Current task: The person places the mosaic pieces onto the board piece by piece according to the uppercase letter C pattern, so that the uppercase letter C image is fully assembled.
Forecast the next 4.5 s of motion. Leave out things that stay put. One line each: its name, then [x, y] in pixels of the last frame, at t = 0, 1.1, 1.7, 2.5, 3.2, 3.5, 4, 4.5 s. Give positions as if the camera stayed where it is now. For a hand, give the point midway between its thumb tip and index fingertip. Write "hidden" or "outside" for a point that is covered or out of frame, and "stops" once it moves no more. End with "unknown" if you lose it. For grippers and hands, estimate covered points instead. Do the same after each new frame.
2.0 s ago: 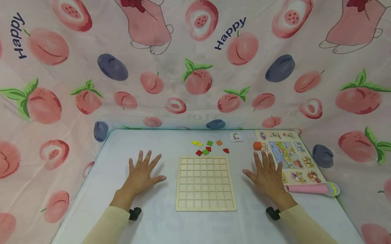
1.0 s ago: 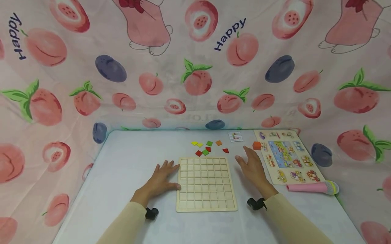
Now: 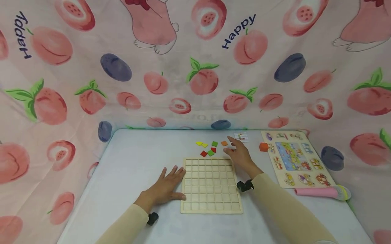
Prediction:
yellow mosaic piece: [199, 143] [199, 143] [197, 146] [197, 148] [198, 144] [200, 142] [204, 148] [205, 162]
right hand: [226, 143] [200, 141] [198, 143] [198, 145] [199, 143] [201, 141] [206, 147] [207, 160]

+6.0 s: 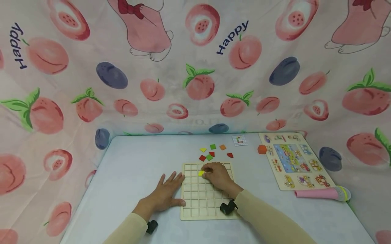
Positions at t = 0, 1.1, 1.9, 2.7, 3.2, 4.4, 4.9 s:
red square mosaic piece: [202, 158] [202, 158] [202, 158] [202, 154] [205, 152] [209, 171] [208, 173]
right hand: [203, 172] [219, 154] [203, 157] [203, 153] [207, 152] [210, 169] [209, 172]

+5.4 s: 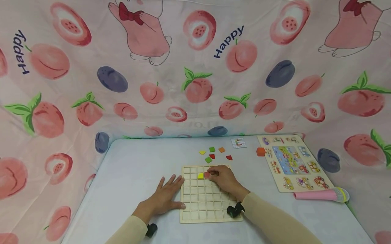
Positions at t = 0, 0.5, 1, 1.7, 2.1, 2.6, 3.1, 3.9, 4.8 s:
right hand: [208, 174] [209, 175] [209, 173] [212, 161] [206, 152] [204, 148] [202, 152] [202, 153] [199, 156]

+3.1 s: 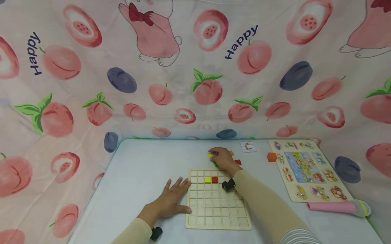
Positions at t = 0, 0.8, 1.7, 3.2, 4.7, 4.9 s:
yellow mosaic piece: [211, 155] [208, 158] [207, 160] [209, 156] [233, 172] [232, 174]
right hand: [210, 155] [210, 156] [207, 159] [208, 156] [233, 170] [233, 172]

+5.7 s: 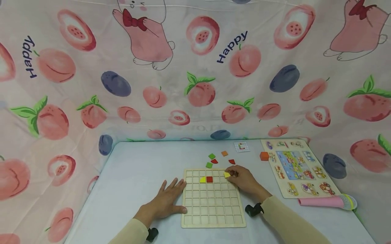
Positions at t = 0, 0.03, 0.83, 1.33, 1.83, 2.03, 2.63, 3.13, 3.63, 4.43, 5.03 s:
yellow mosaic piece: [227, 175] [227, 175] [217, 176] [216, 179] stops
right hand: [227, 175] [227, 175] [216, 177] [217, 179] [216, 180] [216, 179] [214, 165] [211, 164] stops

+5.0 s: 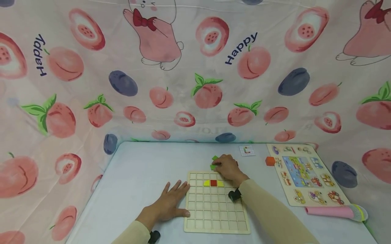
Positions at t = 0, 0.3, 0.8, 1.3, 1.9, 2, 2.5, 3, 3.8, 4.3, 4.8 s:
green square mosaic piece: [213, 167] [211, 165] [212, 161] [213, 164] [213, 178] [211, 181] [208, 188] stops
right hand: [214, 167] [211, 164] [213, 161] [215, 164] [214, 178] [213, 181] [209, 189] [209, 190] [210, 187] [217, 160] [215, 157]

